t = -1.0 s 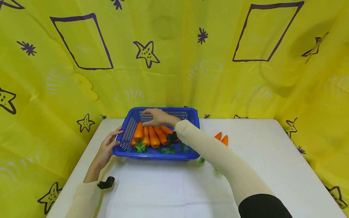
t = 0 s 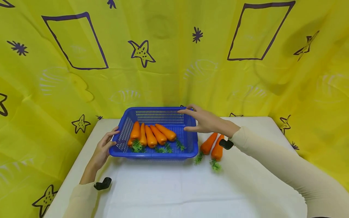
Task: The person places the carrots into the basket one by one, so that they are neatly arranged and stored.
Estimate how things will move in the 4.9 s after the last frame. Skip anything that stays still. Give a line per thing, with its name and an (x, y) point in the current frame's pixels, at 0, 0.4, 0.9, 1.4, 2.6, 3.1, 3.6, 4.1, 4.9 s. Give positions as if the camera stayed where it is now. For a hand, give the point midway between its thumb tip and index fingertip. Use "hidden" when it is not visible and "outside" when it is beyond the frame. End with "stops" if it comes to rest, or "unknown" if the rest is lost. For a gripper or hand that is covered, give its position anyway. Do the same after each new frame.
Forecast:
orange carrot with green leaves: (218, 148) (218, 148) (218, 148) (218, 148) (222, 148) (222, 149) (229, 145) (233, 126) (215, 114)
right hand: (184, 121) (205, 125) (220, 132) (220, 139) (221, 145) (221, 146) (226, 141) (232, 123) (214, 111)

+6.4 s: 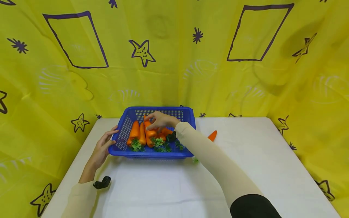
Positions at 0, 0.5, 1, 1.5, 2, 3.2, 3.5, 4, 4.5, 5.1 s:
right hand: (147, 125) (143, 128) (141, 128) (141, 128) (146, 124) (186, 121) (202, 125) (213, 129) (212, 134) (209, 138)

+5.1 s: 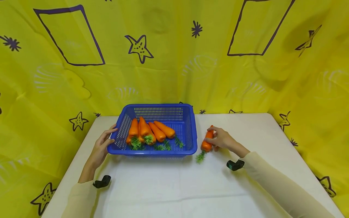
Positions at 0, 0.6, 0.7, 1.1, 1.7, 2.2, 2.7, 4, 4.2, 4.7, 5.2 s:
orange carrot with green leaves: (208, 140) (210, 140) (210, 140) (210, 140) (215, 135) (219, 127) (218, 126) (173, 117) (166, 118) (157, 124) (153, 128)
right hand: (209, 136) (209, 137) (209, 137) (210, 137) (215, 133) (220, 126) (219, 124) (171, 114) (165, 116) (155, 122) (151, 126)

